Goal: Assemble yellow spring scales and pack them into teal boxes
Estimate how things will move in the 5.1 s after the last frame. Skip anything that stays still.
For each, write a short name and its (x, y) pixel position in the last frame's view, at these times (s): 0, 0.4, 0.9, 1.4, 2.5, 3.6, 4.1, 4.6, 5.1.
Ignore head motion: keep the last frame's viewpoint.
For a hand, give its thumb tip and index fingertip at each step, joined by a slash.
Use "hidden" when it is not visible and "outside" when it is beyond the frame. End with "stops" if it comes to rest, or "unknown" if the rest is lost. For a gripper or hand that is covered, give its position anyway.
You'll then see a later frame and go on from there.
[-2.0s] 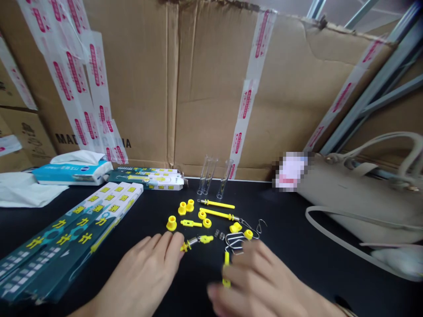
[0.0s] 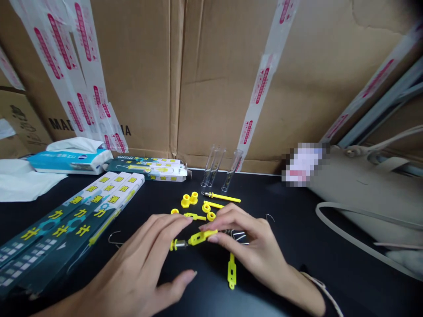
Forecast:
yellow spring rod with hook: (174, 245) (166, 246) (169, 241) (173, 243) (185, 238) (180, 238) (175, 243) (174, 243) (171, 250)
clear plastic tube: (231, 171) (231, 171) (231, 171) (231, 171) (231, 171) (231, 171) (253, 162) (251, 193) (227, 213)
left hand: (187, 253)/(191, 223) (194, 237)/(193, 249) (190, 234)/(195, 240) (192, 238)/(194, 244) (191, 239)/(194, 238) (189, 236)/(190, 244) (186, 239)/(190, 245) (182, 238)/(186, 248) (181, 255)/(183, 237)
right hand: (210, 235)/(208, 230) (218, 241)/(214, 211) (228, 228)/(229, 227) (210, 238)/(207, 232) (223, 222)/(216, 220) (242, 180)/(244, 172) (238, 171)/(236, 173) (241, 203)/(231, 197) (212, 228)/(202, 218)

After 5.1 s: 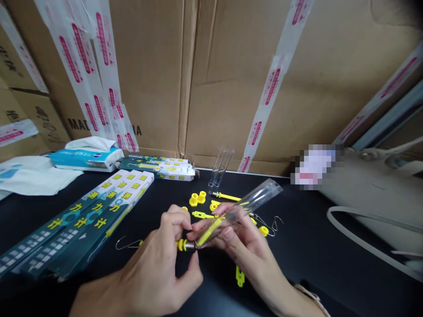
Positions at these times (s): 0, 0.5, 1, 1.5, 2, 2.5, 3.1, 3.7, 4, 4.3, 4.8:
yellow spring rod with hook: (182, 245) (190, 234) (201, 227) (224, 204) (223, 208) (228, 209) (232, 211) (229, 210) (213, 233) (213, 233) (215, 220)
clear plastic tube: (238, 211) (240, 210) (247, 202) (258, 182) (256, 183) (230, 205) (232, 211) (227, 212) (225, 216) (225, 211) (218, 215)
left hand: (191, 251)/(194, 233) (186, 243)/(191, 232) (187, 242)/(190, 229) (191, 235)/(196, 220) (193, 244)/(199, 231) (198, 254)/(197, 257) (200, 252)/(201, 264) (209, 258)/(192, 263) (203, 254)/(182, 281) (201, 258)/(187, 269) (205, 255)/(198, 240)
right hand: (223, 225)/(213, 215) (221, 223)/(213, 211) (227, 215)/(220, 209) (246, 189)/(242, 184) (246, 188)/(240, 184) (225, 216)/(214, 209) (218, 228)/(211, 221) (215, 228)/(209, 224) (212, 231)/(207, 223) (216, 221)/(208, 214) (202, 242)/(202, 243)

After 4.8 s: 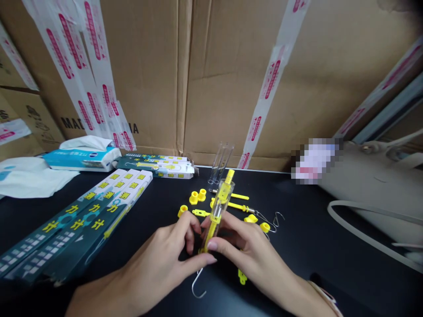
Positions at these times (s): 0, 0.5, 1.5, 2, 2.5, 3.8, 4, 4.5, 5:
yellow spring rod with hook: (215, 218) (209, 223) (203, 225) (200, 229) (207, 228) (183, 192) (184, 194) (185, 195) (185, 201)
clear plastic tube: (218, 213) (209, 219) (206, 220) (200, 230) (202, 230) (184, 191) (186, 193) (186, 193) (188, 199)
yellow flanged cap: (202, 195) (202, 195) (210, 188) (244, 198) (241, 204) (270, 231) (246, 278) (249, 244) (249, 218)
small metal coil spring: (231, 224) (231, 224) (231, 224) (231, 224) (231, 224) (231, 224) (231, 224) (229, 258) (229, 219)
left hand: (207, 254)/(199, 239) (210, 266)/(201, 258) (185, 255)/(184, 245) (177, 245)/(186, 237) (179, 239)/(184, 233) (165, 209)/(173, 205) (164, 209)/(172, 205) (160, 207)/(169, 203) (159, 208)/(170, 205)
right hand: (203, 241)/(203, 241) (200, 252)/(210, 228) (208, 190)/(213, 190) (245, 198)/(237, 194) (241, 206)/(232, 200) (264, 267)/(246, 258) outside/(234, 297) (230, 263)/(226, 257) (232, 221)/(228, 219)

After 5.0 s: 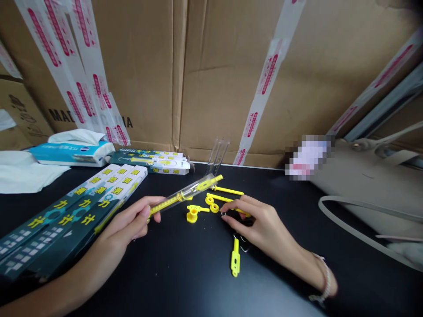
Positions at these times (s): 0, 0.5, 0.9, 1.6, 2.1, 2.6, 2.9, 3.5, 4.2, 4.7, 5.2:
yellow spring rod with hook: (180, 196) (178, 199) (177, 197) (183, 204) (184, 211) (184, 211) (184, 210) (185, 213) (183, 221) (174, 231) (171, 233)
clear plastic tube: (183, 195) (183, 198) (181, 195) (187, 203) (191, 210) (190, 210) (190, 210) (189, 212) (183, 221) (178, 229) (175, 232)
yellow flanged cap: (243, 212) (239, 214) (240, 210) (242, 205) (235, 206) (235, 206) (233, 206) (230, 209) (226, 213) (216, 219) (214, 224)
left hand: (152, 203)/(164, 201) (152, 204)/(163, 204) (153, 204)/(162, 202) (154, 208)/(166, 207) (159, 212)/(170, 209) (158, 214)/(171, 210) (159, 212)/(170, 210) (160, 215)/(173, 212) (169, 218)/(172, 224) (167, 218)/(177, 226) (174, 226)/(166, 237)
right hand: (226, 215)/(222, 214) (222, 219)/(219, 217) (220, 221)/(222, 217) (240, 204)/(238, 188) (232, 211)/(230, 205) (232, 212)/(229, 205) (233, 209)/(229, 203) (230, 211)/(225, 200) (226, 214)/(224, 209) (216, 221)/(214, 215) (213, 227)/(215, 219)

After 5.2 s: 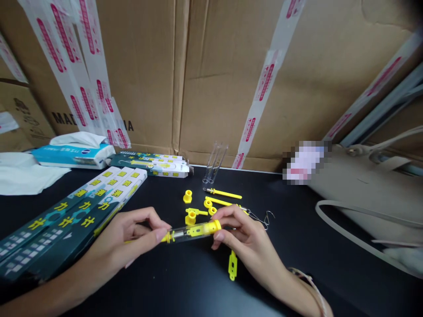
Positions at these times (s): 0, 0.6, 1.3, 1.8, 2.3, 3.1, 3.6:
yellow spring rod with hook: (169, 236) (169, 233) (169, 231) (162, 222) (164, 223) (166, 228) (166, 230)
clear plastic tube: (174, 235) (171, 233) (172, 231) (165, 220) (168, 221) (169, 228) (169, 229)
yellow flanged cap: (212, 227) (206, 225) (207, 223) (199, 207) (199, 210) (203, 219) (203, 222)
small yellow nut: hidden hidden hidden (231, 209) (229, 212) (215, 217) (214, 221)
left hand: (173, 229)/(165, 240) (173, 230)/(165, 237) (175, 231)/(162, 235) (172, 217)/(158, 226) (172, 221)/(160, 227) (173, 228)/(158, 233) (174, 230)/(158, 235)
right hand: (211, 231)/(213, 222) (212, 233)/(203, 218) (213, 236)/(212, 208) (235, 190)/(225, 192) (230, 213)/(222, 212) (217, 220)/(211, 214) (216, 223)/(209, 215)

